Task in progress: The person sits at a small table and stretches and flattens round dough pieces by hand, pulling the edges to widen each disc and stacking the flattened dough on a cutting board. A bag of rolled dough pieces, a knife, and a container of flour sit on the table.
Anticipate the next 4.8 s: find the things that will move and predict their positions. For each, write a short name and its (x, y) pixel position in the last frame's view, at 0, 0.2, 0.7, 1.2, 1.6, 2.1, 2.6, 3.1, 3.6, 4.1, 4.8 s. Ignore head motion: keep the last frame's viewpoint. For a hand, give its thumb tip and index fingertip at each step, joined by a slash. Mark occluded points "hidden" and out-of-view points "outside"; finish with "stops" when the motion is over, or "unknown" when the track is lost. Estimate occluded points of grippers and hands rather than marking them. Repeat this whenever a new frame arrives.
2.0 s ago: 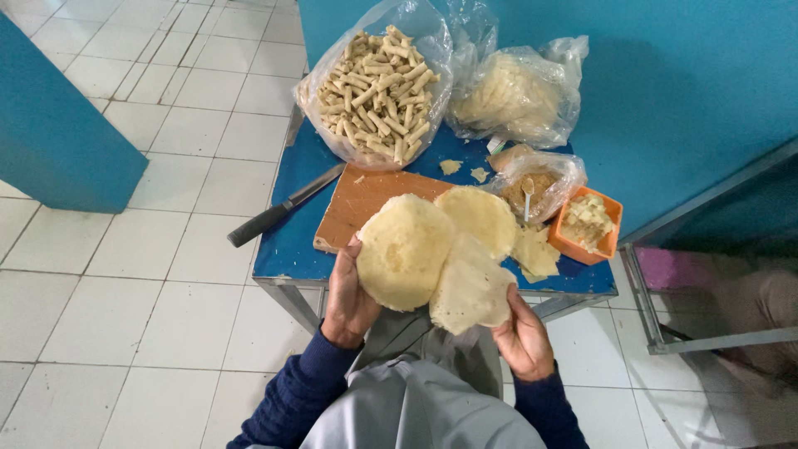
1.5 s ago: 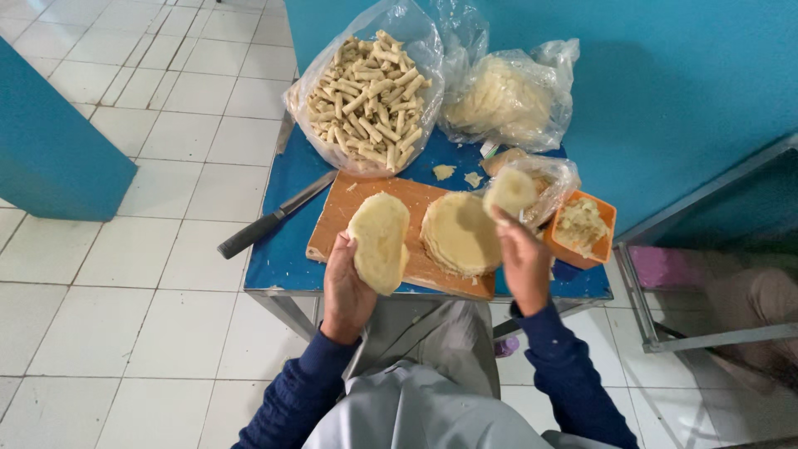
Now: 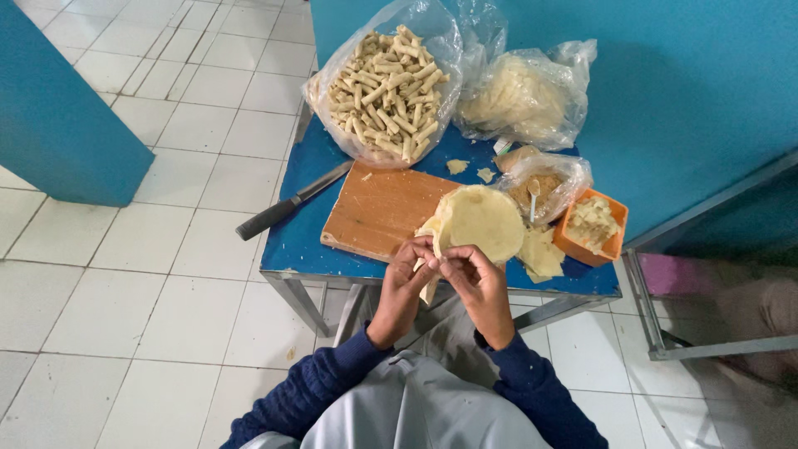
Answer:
small bunch of round dough wrappers: (431, 249) (434, 249) (431, 253) (431, 253) (430, 246) (416, 249) (429, 268) (426, 253) (422, 250) (410, 235) (420, 228)
left hand: (436, 263)/(434, 264) (434, 269)/(433, 267) (425, 261)/(428, 256) (422, 258)/(428, 254) (416, 254)/(419, 255) (398, 253)/(404, 248) (412, 271)/(417, 265) (406, 257)/(411, 252) (391, 246)/(395, 244) (372, 230)/(381, 225) (405, 234)/(411, 221)
right hand: (445, 263)/(444, 259) (448, 263)/(446, 264) (446, 265)/(439, 268) (447, 261)/(437, 264) (422, 276)/(432, 258) (457, 256)/(459, 262) (459, 241)/(458, 238) (453, 257)/(453, 235) (465, 261)/(461, 238) (475, 266)/(458, 253) (485, 264)/(449, 246)

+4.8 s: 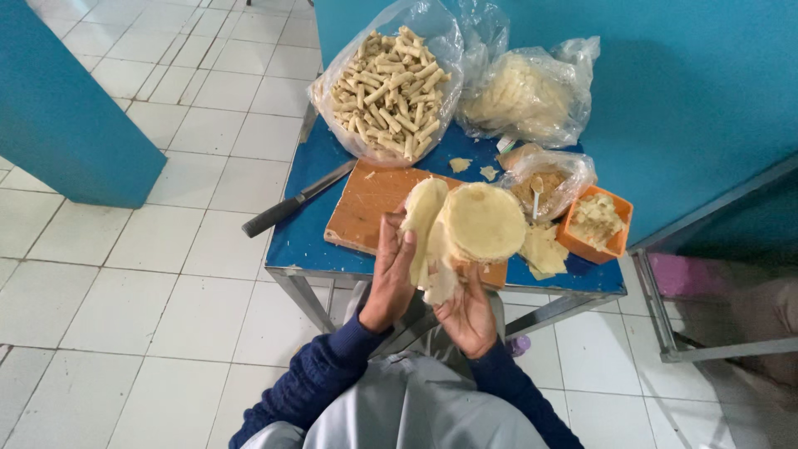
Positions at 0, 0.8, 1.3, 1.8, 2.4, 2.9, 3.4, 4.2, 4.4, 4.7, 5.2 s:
small bunch of round dough wrappers: (421, 224) (419, 234) (408, 249) (404, 247) (382, 236) (385, 236) (402, 241) (434, 261) stops
thin round dough wrapper: (440, 264) (449, 256) (459, 280) (490, 298) (483, 220) stops
left hand: (407, 230)/(413, 218) (411, 246)/(410, 217) (373, 232)/(384, 231) (365, 230)/(375, 229) (349, 221)/(358, 219) (353, 221)/(359, 221) (370, 230)/(383, 230) (437, 277)/(427, 266) (439, 277)/(432, 275) (442, 285)/(436, 282) (437, 274)/(430, 267)
right hand: (488, 262)/(451, 244) (444, 278)/(455, 242) (489, 293)/(478, 274) (519, 302)/(508, 282) (499, 242)/(479, 212) (479, 253)/(478, 237) (461, 229)/(463, 227) (447, 275)/(447, 276) stops

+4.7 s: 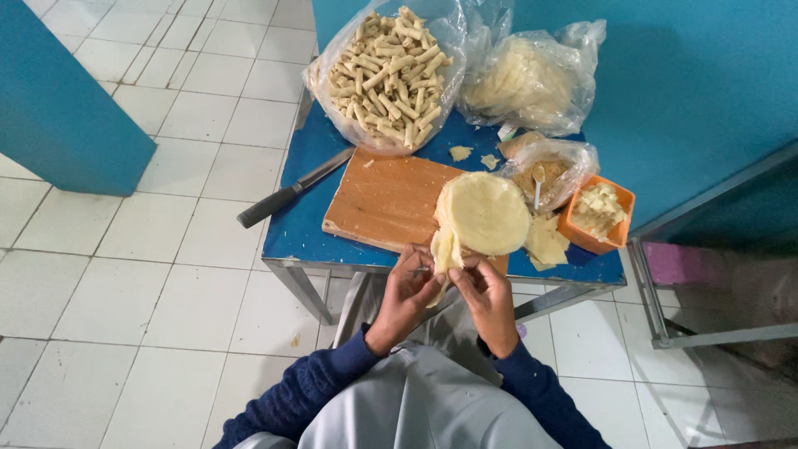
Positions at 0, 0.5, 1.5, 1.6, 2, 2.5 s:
small bunch of round dough wrappers: (445, 254) (439, 254) (419, 223) (415, 227) (410, 245) (427, 247)
left hand: (443, 276)/(437, 273) (438, 265)/(431, 258) (428, 254)/(413, 238) (427, 254)/(412, 241) (406, 256)/(402, 245) (422, 275)/(424, 261)
right hand: (455, 271)/(452, 269) (451, 271)/(453, 266) (429, 250)/(428, 246) (427, 252)/(425, 251) (439, 253)/(436, 251) (428, 265)/(442, 241)

